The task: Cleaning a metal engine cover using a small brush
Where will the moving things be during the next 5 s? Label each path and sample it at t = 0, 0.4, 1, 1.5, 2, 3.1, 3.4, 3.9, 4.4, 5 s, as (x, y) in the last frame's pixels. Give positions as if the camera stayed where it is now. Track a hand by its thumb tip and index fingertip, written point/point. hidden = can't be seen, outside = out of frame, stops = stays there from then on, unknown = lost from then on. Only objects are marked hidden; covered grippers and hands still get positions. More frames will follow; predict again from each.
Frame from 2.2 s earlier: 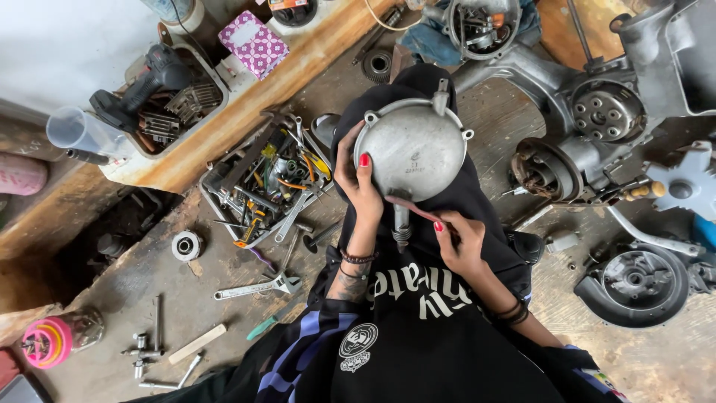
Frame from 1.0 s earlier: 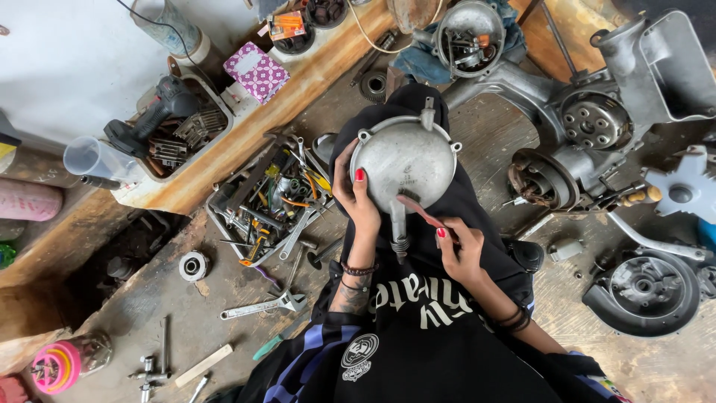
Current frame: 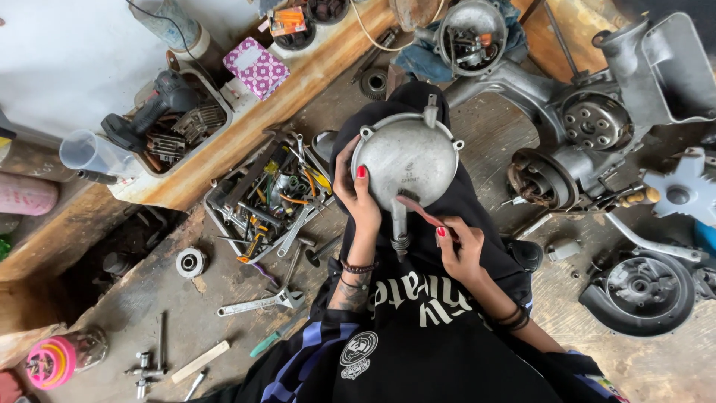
small pink-handled brush: (424, 214) (426, 214) (420, 215) (431, 209) (425, 212) (443, 206) (436, 207) (423, 217) stops

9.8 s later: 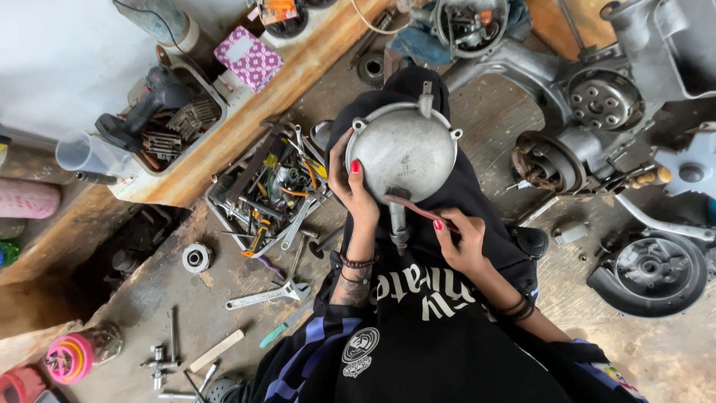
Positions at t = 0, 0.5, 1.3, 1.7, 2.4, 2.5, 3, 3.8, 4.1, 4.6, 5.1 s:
small pink-handled brush: (417, 209) (425, 209) (428, 205) (414, 212) (432, 205) (429, 206) (423, 210) (423, 210) (421, 212) (428, 206) (426, 207)

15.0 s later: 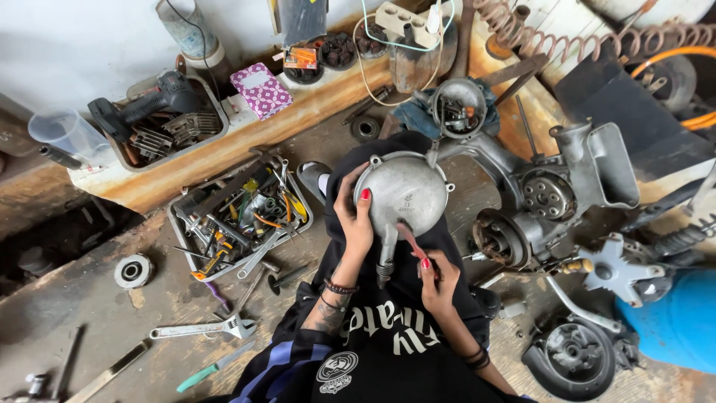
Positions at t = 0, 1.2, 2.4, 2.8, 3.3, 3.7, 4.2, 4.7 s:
right hand: (425, 259)/(413, 257) (429, 253)/(416, 253) (429, 255)/(426, 248) (426, 258)/(422, 250) stops

